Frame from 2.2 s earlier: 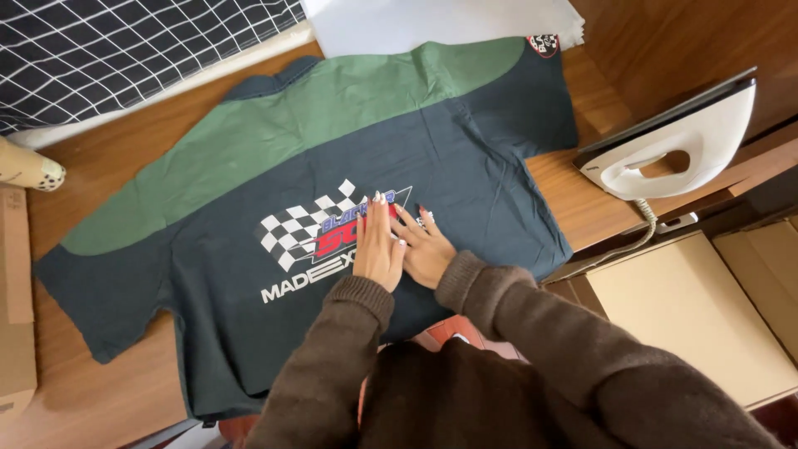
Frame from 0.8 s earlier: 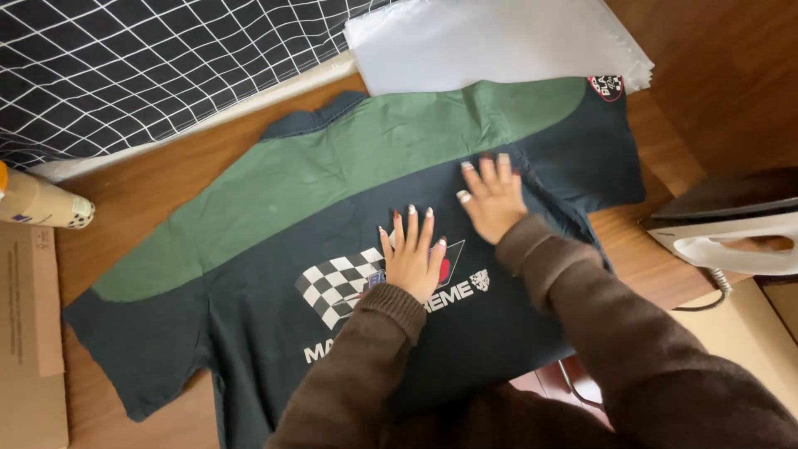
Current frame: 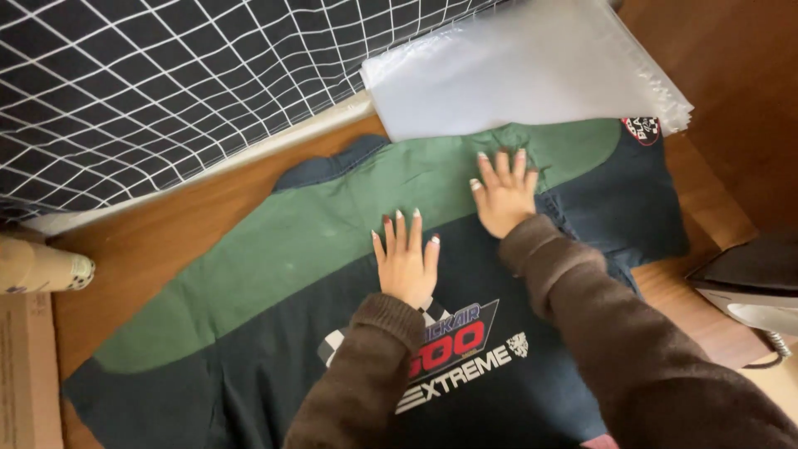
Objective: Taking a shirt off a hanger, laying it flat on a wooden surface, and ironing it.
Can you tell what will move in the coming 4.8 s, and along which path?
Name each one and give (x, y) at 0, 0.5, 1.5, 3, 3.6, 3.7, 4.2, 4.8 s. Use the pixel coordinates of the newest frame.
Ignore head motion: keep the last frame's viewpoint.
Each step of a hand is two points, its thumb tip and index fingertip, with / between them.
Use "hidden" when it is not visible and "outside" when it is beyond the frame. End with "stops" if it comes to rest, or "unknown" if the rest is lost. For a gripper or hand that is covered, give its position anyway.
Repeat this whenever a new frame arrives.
left hand: (435, 241)/(415, 211) (416, 190)/(403, 157) (526, 171)/(527, 139) (558, 257)/(574, 221) (563, 260)/(573, 224) (562, 268)/(573, 232) (494, 420)/(486, 384) outside
right hand: (473, 182)/(481, 155) (416, 186)/(410, 160) (561, 150)/(554, 126) (554, 289)/(554, 253) (642, 371)/(647, 328) (636, 368)/(645, 325) (531, 381)/(526, 346) (532, 381)/(524, 343)

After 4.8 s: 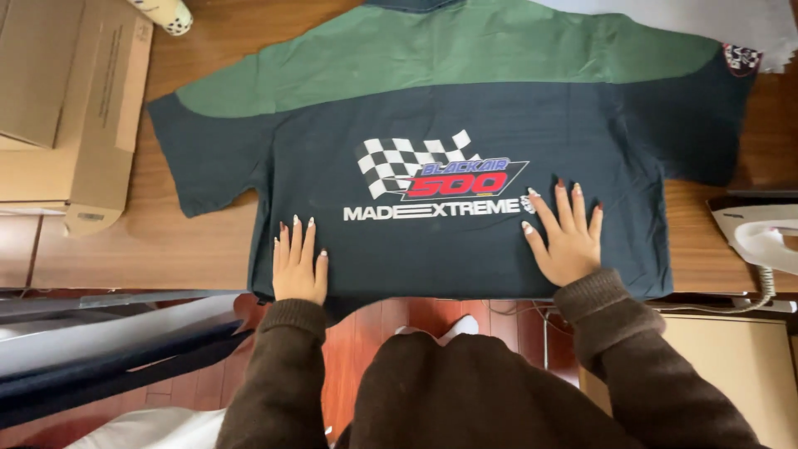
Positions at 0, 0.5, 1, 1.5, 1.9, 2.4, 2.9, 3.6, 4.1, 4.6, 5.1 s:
left hand: (325, 254)/(312, 224) (264, 258)/(260, 233) (230, 271)/(220, 269) (229, 277)/(229, 283) (231, 278)/(227, 280) (430, 257)/(431, 225) (282, 252)/(258, 225) (414, 215)/(415, 182) (343, 181)/(325, 150) (416, 152)/(415, 117) (337, 116)/(314, 84)
right hand: (525, 227)/(532, 194) (525, 226)/(529, 194) (524, 228)/(528, 195) (525, 226)/(529, 194) (524, 226)/(529, 195) (527, 226)/(531, 194) (527, 227)/(532, 194) (525, 227)/(531, 193) (527, 201)/(531, 178) (447, 123)/(446, 91) (452, 105)/(457, 77)

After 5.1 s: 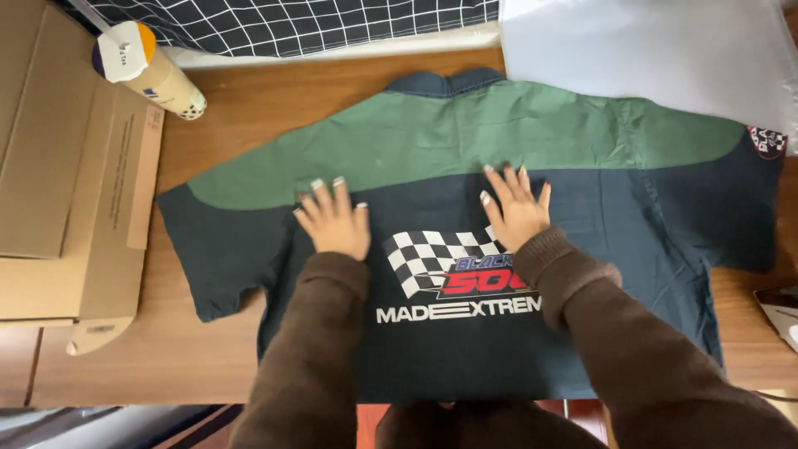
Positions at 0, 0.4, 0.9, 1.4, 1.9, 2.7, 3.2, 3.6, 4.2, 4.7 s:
left hand: (362, 208)/(339, 180) (469, 167)/(470, 136) (406, 141)/(406, 110) (343, 141)/(333, 110) (295, 166)/(282, 134) (230, 191)/(219, 164) (285, 236)/(283, 205) (220, 269)/(209, 238) (260, 283)/(259, 259) (357, 220)/(343, 194)
right hand: (483, 198)/(487, 170) (472, 153)/(471, 124) (471, 150)/(470, 121) (470, 149)/(471, 121) (470, 146)/(474, 123) (355, 168)/(348, 141) stops

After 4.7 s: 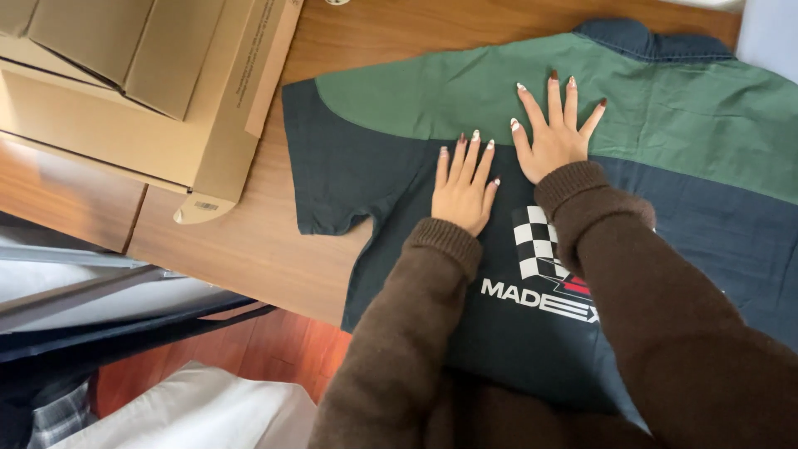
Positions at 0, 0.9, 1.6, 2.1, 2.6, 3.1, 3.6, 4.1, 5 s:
left hand: (496, 179)/(492, 145) (432, 294)/(425, 259) (554, 348)/(570, 316) (421, 309)/(413, 276) (501, 269)/(503, 236) (611, 262)/(622, 221) (607, 263)/(610, 223) (609, 262)/(613, 220) (595, 170)/(605, 154)
right hand: (516, 122)/(519, 89) (529, 130)/(534, 89) (588, 380)/(596, 343) (755, 398)/(790, 367) outside outside outside outside outside

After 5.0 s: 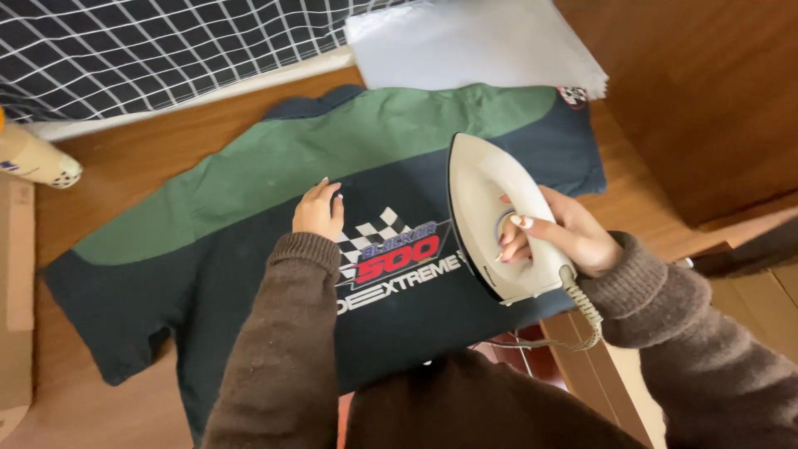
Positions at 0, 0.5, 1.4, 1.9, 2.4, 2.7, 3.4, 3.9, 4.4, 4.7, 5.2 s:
white clothes iron: (501, 222) (406, 183) (362, 147) (366, 147) (366, 146) (371, 147) (371, 150) (377, 143) (381, 144) (390, 145) (402, 143)
left hand: (339, 197)/(339, 183) (325, 173)/(316, 148) (325, 139)/(321, 115) (327, 142)/(323, 117) (326, 140)/(322, 116) (326, 141)/(323, 116) (336, 141)/(321, 113) stops
right hand: (518, 218)/(503, 201) (410, 164)/(403, 156) (351, 130)/(355, 136) (354, 130)/(358, 135) (355, 128)/(359, 135) (359, 129)/(365, 141) (361, 130)/(366, 138) (366, 121)/(370, 130) (373, 121)/(375, 129) (383, 122)/(384, 134) (399, 119)/(399, 130)

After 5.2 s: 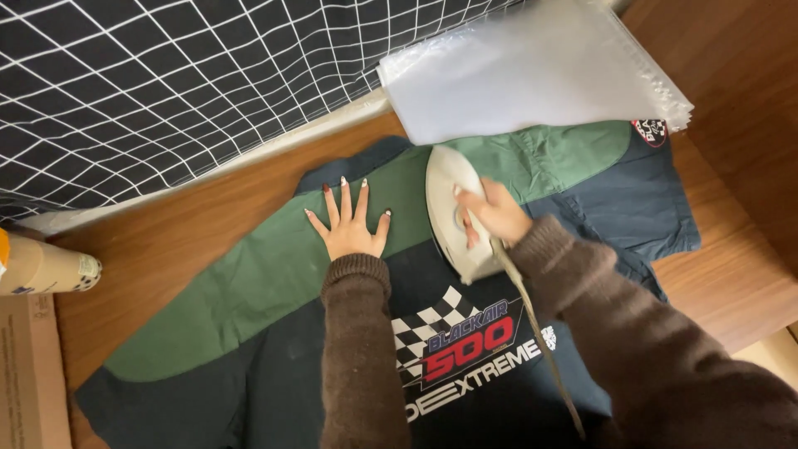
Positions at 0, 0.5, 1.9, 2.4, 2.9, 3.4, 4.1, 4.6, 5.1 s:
white clothes iron: (461, 213) (471, 210) (497, 213) (510, 202) (456, 228) (467, 230) (477, 220) (446, 216) (522, 191)
right hand: (461, 192)/(459, 202) (470, 188)/(469, 198) (496, 190)/(495, 200) (507, 172)/(509, 200) (457, 206)/(451, 209) (465, 210)/(462, 214) (475, 197)/(474, 202) (444, 192)/(445, 201) (518, 161)/(520, 177)

